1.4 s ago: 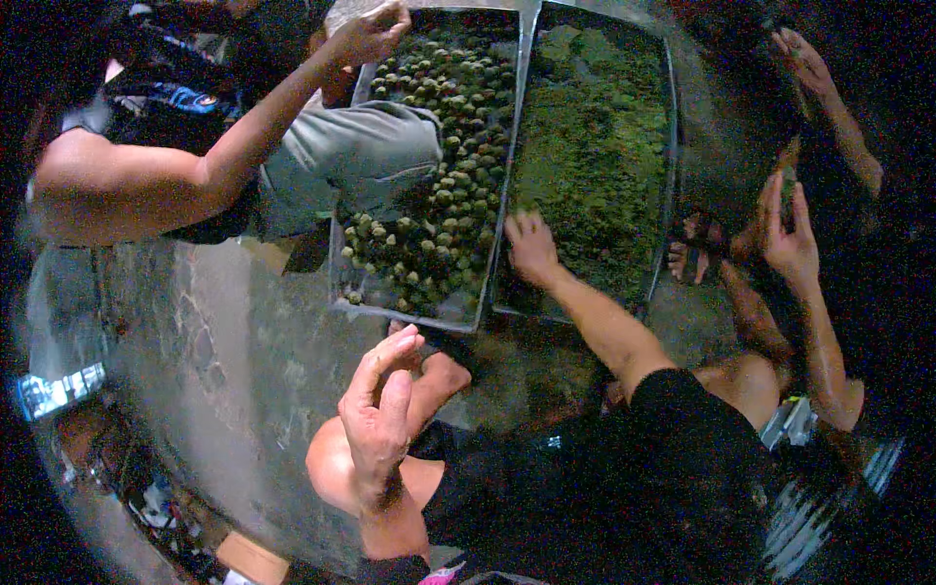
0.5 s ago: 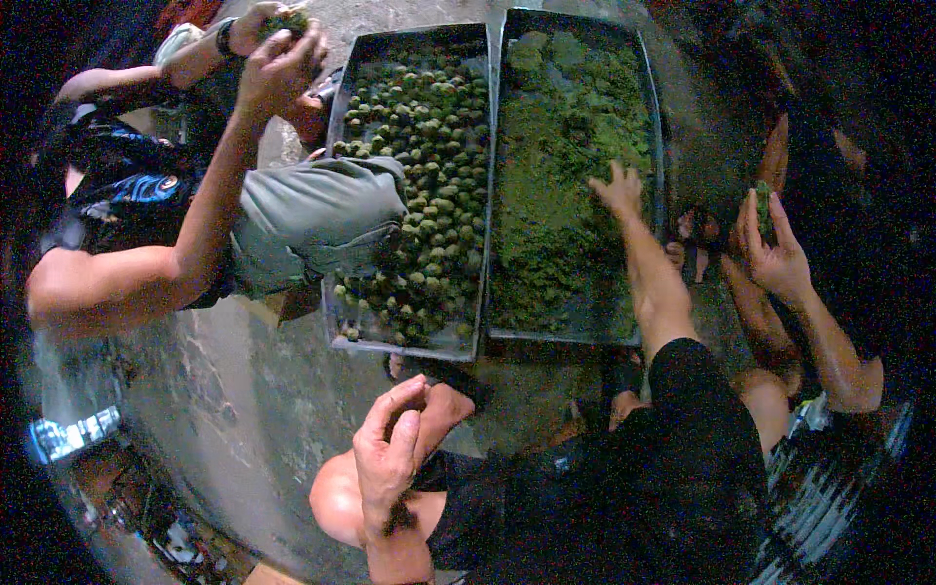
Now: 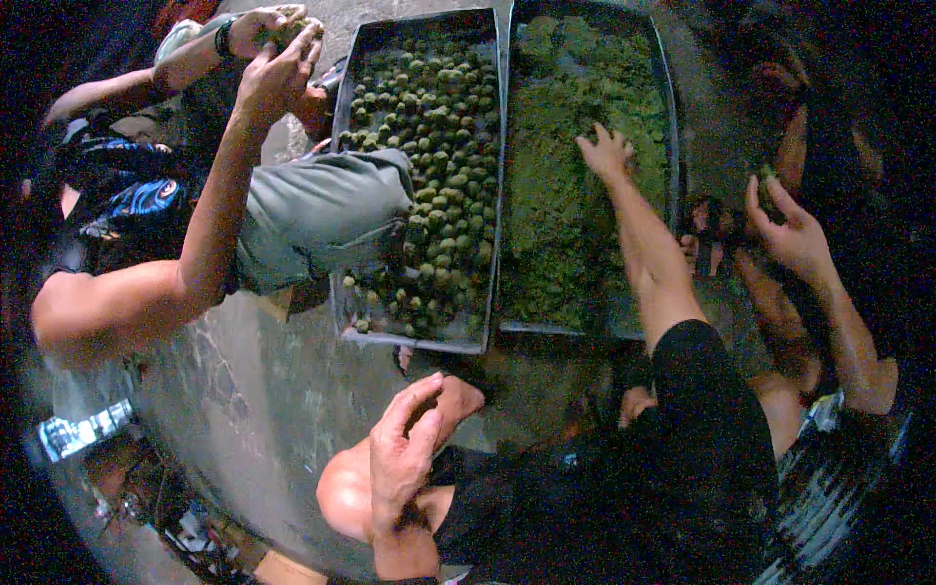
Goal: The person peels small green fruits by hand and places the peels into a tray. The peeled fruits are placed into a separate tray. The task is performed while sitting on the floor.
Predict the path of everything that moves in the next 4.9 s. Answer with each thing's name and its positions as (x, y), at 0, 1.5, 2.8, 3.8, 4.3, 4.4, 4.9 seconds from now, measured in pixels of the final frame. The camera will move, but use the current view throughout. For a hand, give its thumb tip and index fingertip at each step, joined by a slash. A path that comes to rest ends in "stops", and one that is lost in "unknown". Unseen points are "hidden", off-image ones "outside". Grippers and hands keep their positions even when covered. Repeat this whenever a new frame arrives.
green paste ball: hidden (574, 252) (583, 233) (574, 261) (580, 251) (586, 254) (595, 238)
green paste ball: hidden (585, 255) (606, 247) (609, 262) (612, 251) (611, 248) (632, 226)
left hand: (433, 417)/(434, 388) (565, 219)/(563, 233) (591, 237)/(571, 237) (581, 251)/(565, 250) (585, 236)/(576, 240) (593, 243)/(586, 237) (598, 228)/(596, 228)
right hand: (579, 141)/(595, 127) (590, 286)/(597, 235) (611, 261)/(622, 249) (599, 267)/(614, 257) (610, 246)/(617, 233) (612, 247)/(618, 236) (622, 214)/(634, 210)

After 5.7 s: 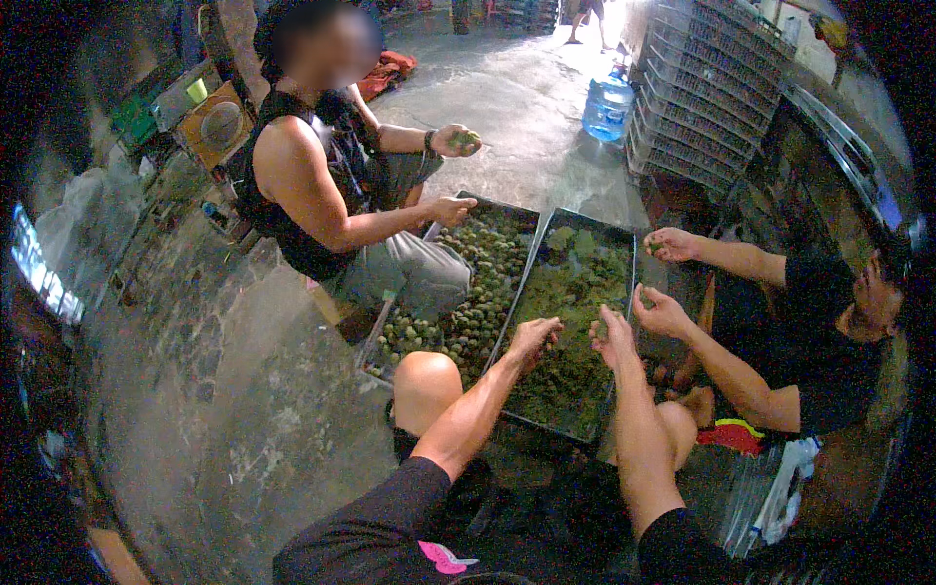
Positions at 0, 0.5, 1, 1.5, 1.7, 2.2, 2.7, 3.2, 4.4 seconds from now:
green paste ball: (600, 331) (583, 345) (595, 337) (583, 340) (592, 344) (606, 329) (606, 336) (597, 326) hidden
left hand: (556, 318)/(559, 330) (562, 337)/(564, 341) (570, 318)/(570, 333) (561, 322)/(558, 338) (557, 316)/(558, 335) (550, 317)/(554, 331) (555, 317)/(565, 328) (548, 303)/(560, 316) (450, 335)/(449, 331)
right hand: (603, 307)/(599, 315) (582, 344)/(589, 340) (594, 320)/(596, 320) (585, 329)/(589, 334) (589, 334)/(594, 338) (614, 312)/(612, 312) (620, 313)/(612, 319) (601, 306)/(600, 310) (496, 410)/(508, 406)

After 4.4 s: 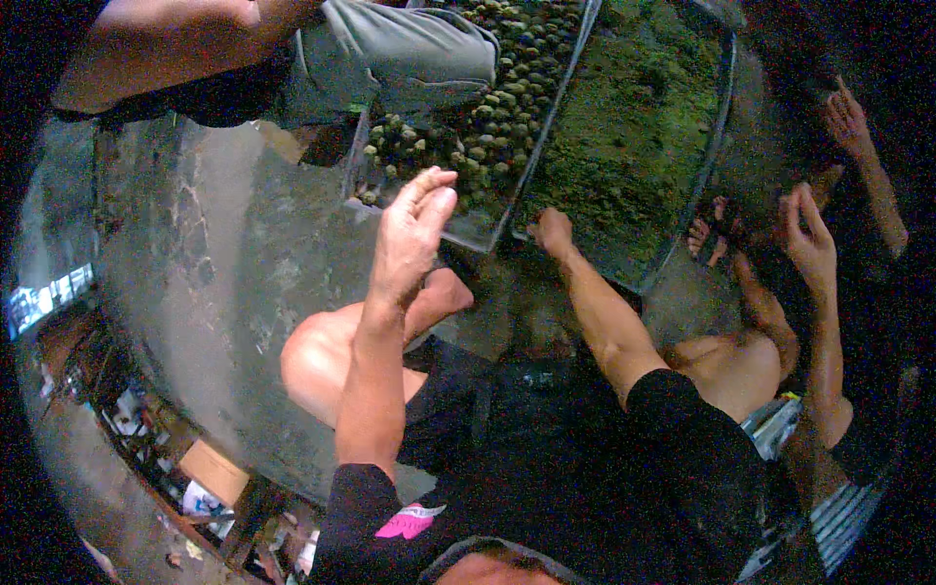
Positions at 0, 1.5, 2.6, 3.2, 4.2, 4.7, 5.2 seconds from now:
green paste ball: hidden (591, 223) (667, 183) (639, 184) (626, 166) (627, 169) (643, 162)
green paste ball: hidden hidden (688, 191) (715, 185) (652, 183) (692, 183) (740, 196)
left hand: (449, 193)/(449, 176) (524, 226)/(514, 199) (674, 146)/(660, 160) (653, 147)/(651, 178) (635, 145)/(636, 150) (646, 138)/(635, 162) (648, 123)/(661, 147)
right hand: (528, 227)/(543, 220) (581, 226)/(585, 214) (687, 205)/(688, 175) (717, 154)/(710, 174) (651, 188)/(655, 157) (692, 166)/(693, 168) (761, 170)/(744, 178)

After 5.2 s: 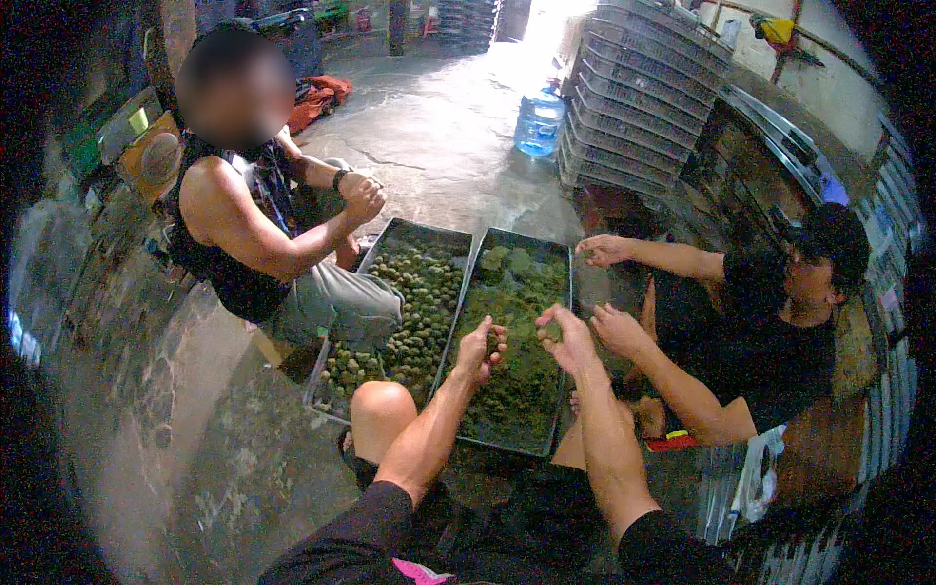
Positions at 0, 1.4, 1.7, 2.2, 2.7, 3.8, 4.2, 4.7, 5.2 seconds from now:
green paste ball: (493, 342) (501, 353) (502, 348) (494, 343) (479, 358) (393, 378) (393, 376) (368, 383) hidden
green paste ball: (551, 331) (517, 343) (539, 330) (554, 340) (554, 339) (516, 388) (486, 412) (474, 405) hidden
left hand: (489, 318)/(501, 330) (504, 331)/(515, 333) (499, 323)/(509, 330) (493, 318)/(502, 329) (476, 322)/(484, 341) (382, 341)/(388, 364) (383, 350)/(401, 360) (357, 353)/(374, 364) (340, 364)/(342, 360)
right hand: (556, 309)/(550, 320) (519, 344)/(514, 317) (537, 330)/(537, 310) (558, 311)/(552, 322) (554, 312)/(549, 331) (526, 349)/(519, 374) (490, 391)/(481, 402) (476, 386)/(467, 397) (441, 419)/(445, 411)

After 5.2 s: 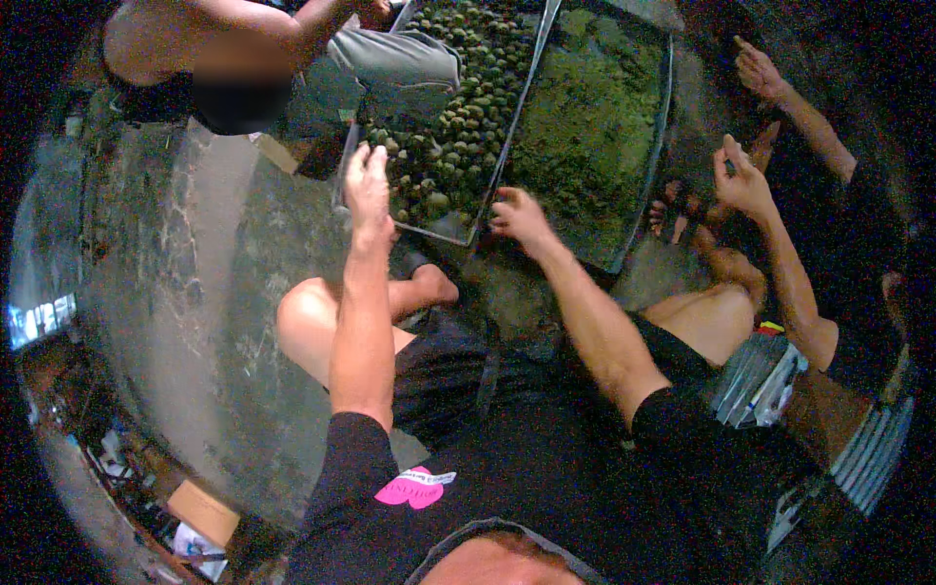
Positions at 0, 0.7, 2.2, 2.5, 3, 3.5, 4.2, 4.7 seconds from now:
green paste ball: hidden hidden (610, 128) (614, 135) (611, 135) (608, 128) (605, 132) (641, 130)
left hand: (378, 148)/(381, 140) (431, 169)/(435, 157) (597, 126)/(583, 135) (594, 130)/(580, 129) (593, 134)/(573, 137) (591, 120)/(579, 131) (586, 118)/(576, 134) (590, 111)/(591, 127)
right hand: (502, 204)/(506, 193) (515, 218)/(519, 212) (607, 134)/(622, 126) (606, 141)/(622, 138) (611, 140)/(627, 140) (604, 126)/(617, 123) (606, 134)/(610, 129) (643, 103)/(638, 110)

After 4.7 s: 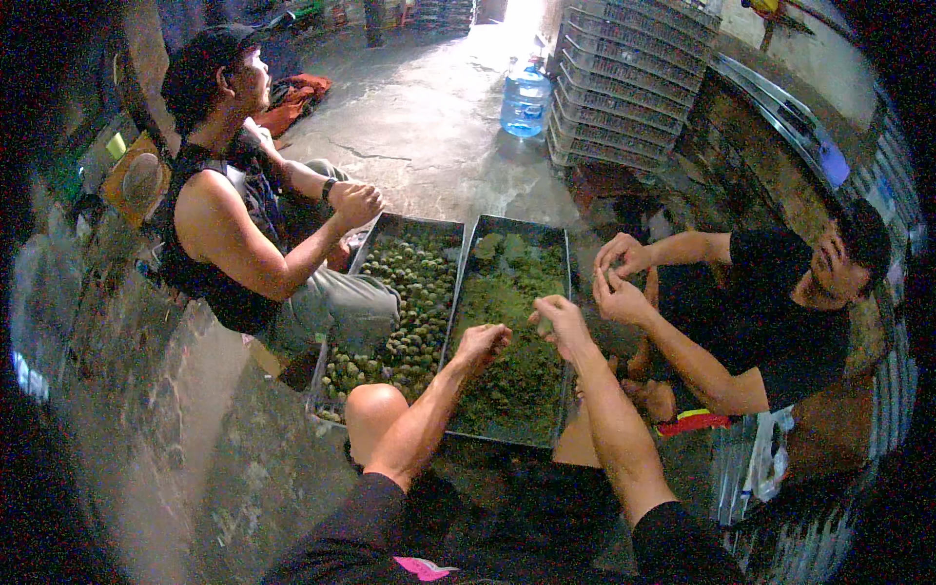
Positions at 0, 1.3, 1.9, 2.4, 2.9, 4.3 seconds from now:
green paste ball: (499, 344) (492, 339) (492, 334) (481, 327) (481, 323) (474, 331)
green paste ball: (544, 325) (555, 321) (558, 309) (558, 302) (554, 301) (551, 309)
left hand: (503, 322)/(508, 335) (499, 313)/(501, 333) (496, 305)/(497, 329) (480, 296)/(487, 319) (475, 291)/(489, 312) (473, 298)/(481, 324)
right hand: (540, 302)/(539, 309) (558, 292)/(553, 307) (563, 281)/(558, 295) (563, 275)/(552, 290) stops

